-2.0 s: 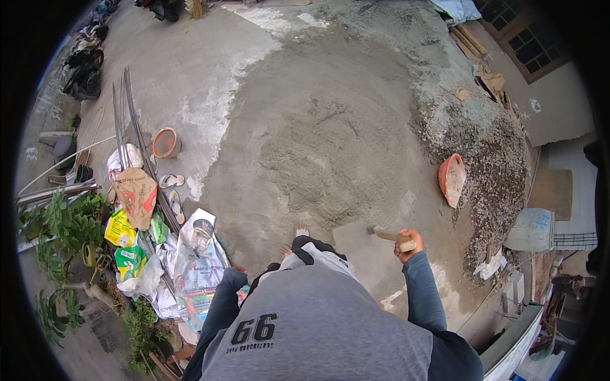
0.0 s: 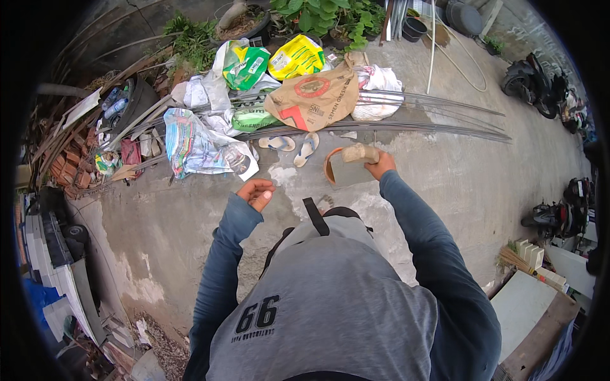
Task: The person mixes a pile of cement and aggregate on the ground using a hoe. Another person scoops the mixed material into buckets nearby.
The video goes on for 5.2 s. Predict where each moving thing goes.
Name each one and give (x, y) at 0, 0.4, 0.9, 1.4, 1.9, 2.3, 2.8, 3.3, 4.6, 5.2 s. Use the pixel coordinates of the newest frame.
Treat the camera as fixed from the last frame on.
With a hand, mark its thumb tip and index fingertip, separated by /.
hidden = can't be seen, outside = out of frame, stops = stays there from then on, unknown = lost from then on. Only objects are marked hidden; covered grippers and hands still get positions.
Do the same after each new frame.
hoe with wooden handle: (358, 155) (350, 172) (341, 175) (338, 180) (358, 171) (342, 184) (325, 211) (351, 178) (359, 198) (352, 197)
left hand: (271, 192)/(273, 181) (337, 221)/(310, 199) (322, 204)/(318, 201) (320, 218)/(314, 213) (361, 181)/(351, 176) (337, 201)/(328, 194) (318, 242)/(310, 235) (353, 204)/(344, 196) (354, 252)/(347, 241) (352, 231)/(343, 224)
right hand: (365, 165)/(368, 155) (360, 163)/(358, 153) (349, 176)/(345, 167) (344, 179)/(340, 176) (359, 166)/(353, 162) (351, 176)/(343, 170) (335, 196)/(327, 193) (356, 166)/(349, 163) (366, 185)/(358, 185) (359, 184)/(350, 185)

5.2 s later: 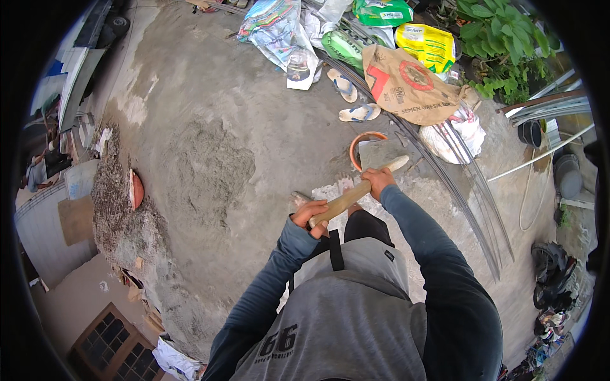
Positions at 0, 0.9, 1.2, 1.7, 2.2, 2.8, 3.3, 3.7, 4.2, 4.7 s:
hoe with wooden handle: (355, 193) (241, 212) (202, 231) (176, 239) (175, 199) (191, 124) (207, 68) (189, 94) (181, 118) (199, 68)
left hand: (325, 224)/(325, 211) (223, 252)/(206, 238) (176, 285)/(166, 271) (166, 304)/(161, 297) (189, 274)/(185, 267) (182, 179)/(187, 164) (183, 87)/(192, 81) (164, 119)/(170, 111) (159, 158)/(168, 150) (178, 85)/(182, 82)
right hand: (370, 186)/(363, 180) (264, 184)/(269, 181) (220, 203)/(230, 207) (189, 219)/(197, 212) (185, 203)/(188, 199) (202, 114)/(206, 112) (219, 58)/(224, 58) (205, 84)/(210, 84) (191, 120)/(200, 105) (212, 62)/(217, 58)

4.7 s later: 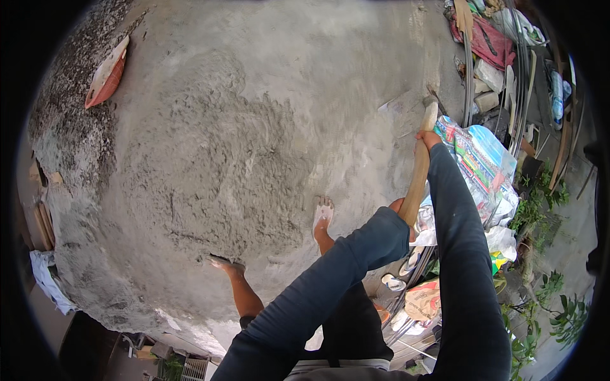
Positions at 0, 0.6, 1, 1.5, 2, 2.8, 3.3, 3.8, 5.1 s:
hoe with wooden handle: (420, 164) (235, 237) (384, 194) (395, 185) (191, 271) (405, 183) (180, 301) (194, 252) (167, 251)
left hand: (413, 232)/(412, 204) (182, 374)/(180, 321) (336, 294)/(345, 249) (371, 265)/(374, 241) outside/(167, 350) (383, 261)/(384, 234) outside/(162, 369) (188, 316)/(187, 311) (213, 334)/(210, 330)
right hand: (415, 134)/(419, 132) (236, 217)/(275, 202) (388, 161)/(410, 151) (395, 155)/(400, 153) (193, 243)/(227, 220) (402, 154)/(408, 150) (188, 276)/(207, 256) (202, 221)/(219, 209) (166, 242)/(169, 238)

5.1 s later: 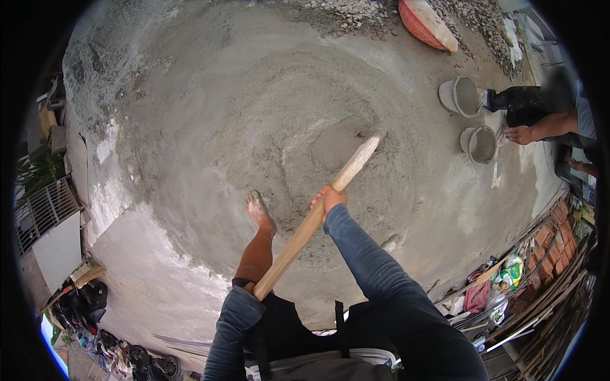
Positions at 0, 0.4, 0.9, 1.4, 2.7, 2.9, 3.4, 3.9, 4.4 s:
hoe with wooden handle: (324, 202) (377, 157) (387, 201) (504, 214) (468, 179) (424, 167) (391, 215) (490, 224) (519, 193)
left hand: (258, 301)/(253, 293) (340, 259)/(341, 244) (435, 308)/(409, 261) (558, 318)/(562, 274) (411, 265)/(409, 245) (396, 268)/(389, 251) (434, 309)/(419, 272) (544, 313)/(540, 283) (513, 246)/(512, 211)
right hand: (323, 189)/(326, 189) (381, 127)/(387, 126) (364, 178)/(362, 180) (465, 191)/(461, 198) (469, 165)/(470, 164) (419, 146)/(421, 144) (371, 194)/(369, 197) (453, 197)/(449, 205) (514, 169)/(510, 170)

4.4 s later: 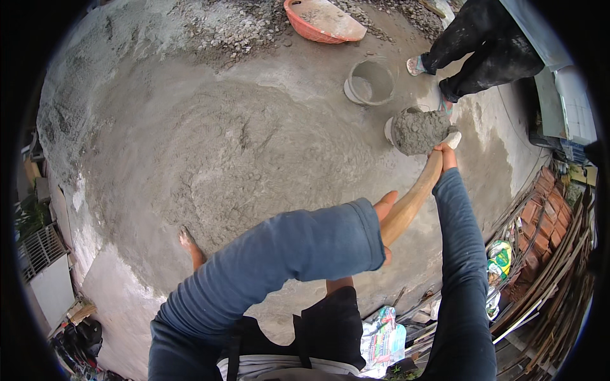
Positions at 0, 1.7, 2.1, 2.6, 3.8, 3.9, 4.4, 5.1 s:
hoe with wooden handle: (431, 173) (249, 235) (301, 199) (407, 113) (389, 218) (379, 219) (363, 214) (443, 134)
left hand: (383, 256)/(388, 203) (201, 337)/(210, 298) (280, 376)/(301, 291) (307, 232)/(348, 160) (358, 260)/(369, 239) (350, 265)/(359, 239) (392, 288)/(388, 243) (501, 237)/(487, 180)
right hand: (436, 145)/(433, 148) (237, 217)/(240, 220) (278, 182)/(277, 190) (387, 90)/(385, 97) (396, 200)/(395, 200) (383, 196)/(382, 198) (350, 194)/(347, 200) (422, 109)/(415, 117)

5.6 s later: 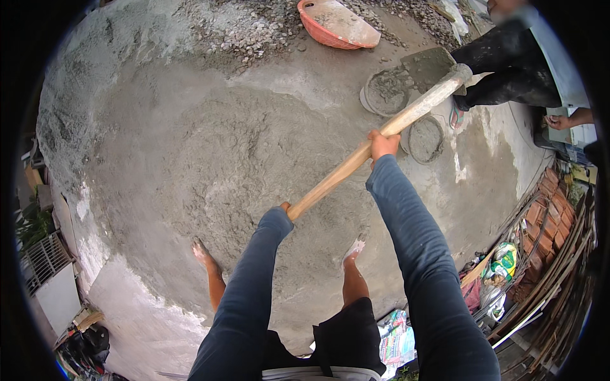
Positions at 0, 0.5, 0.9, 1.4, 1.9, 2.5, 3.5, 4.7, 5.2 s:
hoe with wooden handle: (376, 141) (337, 229) (431, 199) (374, 143) (306, 219) (253, 232) (246, 240) (246, 240) (274, 253)
left hand: (290, 225)/(290, 213) (316, 337)/(311, 303) (514, 333)/(517, 271) (290, 236)/(287, 221) (251, 339)/(246, 325) (235, 291)/(235, 283) (256, 368)/(253, 366) (304, 353)/(266, 370) (310, 329)/(305, 326)
right hand: (373, 134)/(385, 134) (337, 204)/(338, 205) (404, 170)/(396, 174) (379, 130)/(386, 132) (296, 225)/(302, 212) (455, 284)/(457, 280) (454, 306)/(458, 295) (489, 245)/(487, 236) (420, 278)/(417, 269)

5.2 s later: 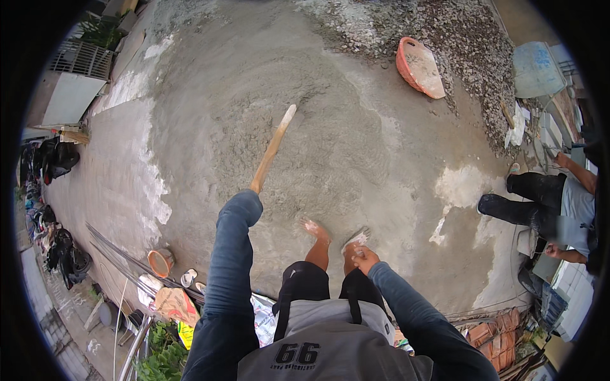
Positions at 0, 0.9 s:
hoe with wooden handle: (274, 146) (353, 183)
left hand: (254, 202)/(251, 203) (314, 274)/(310, 264)
right hand: (353, 257)/(355, 250) (342, 181)/(345, 180)

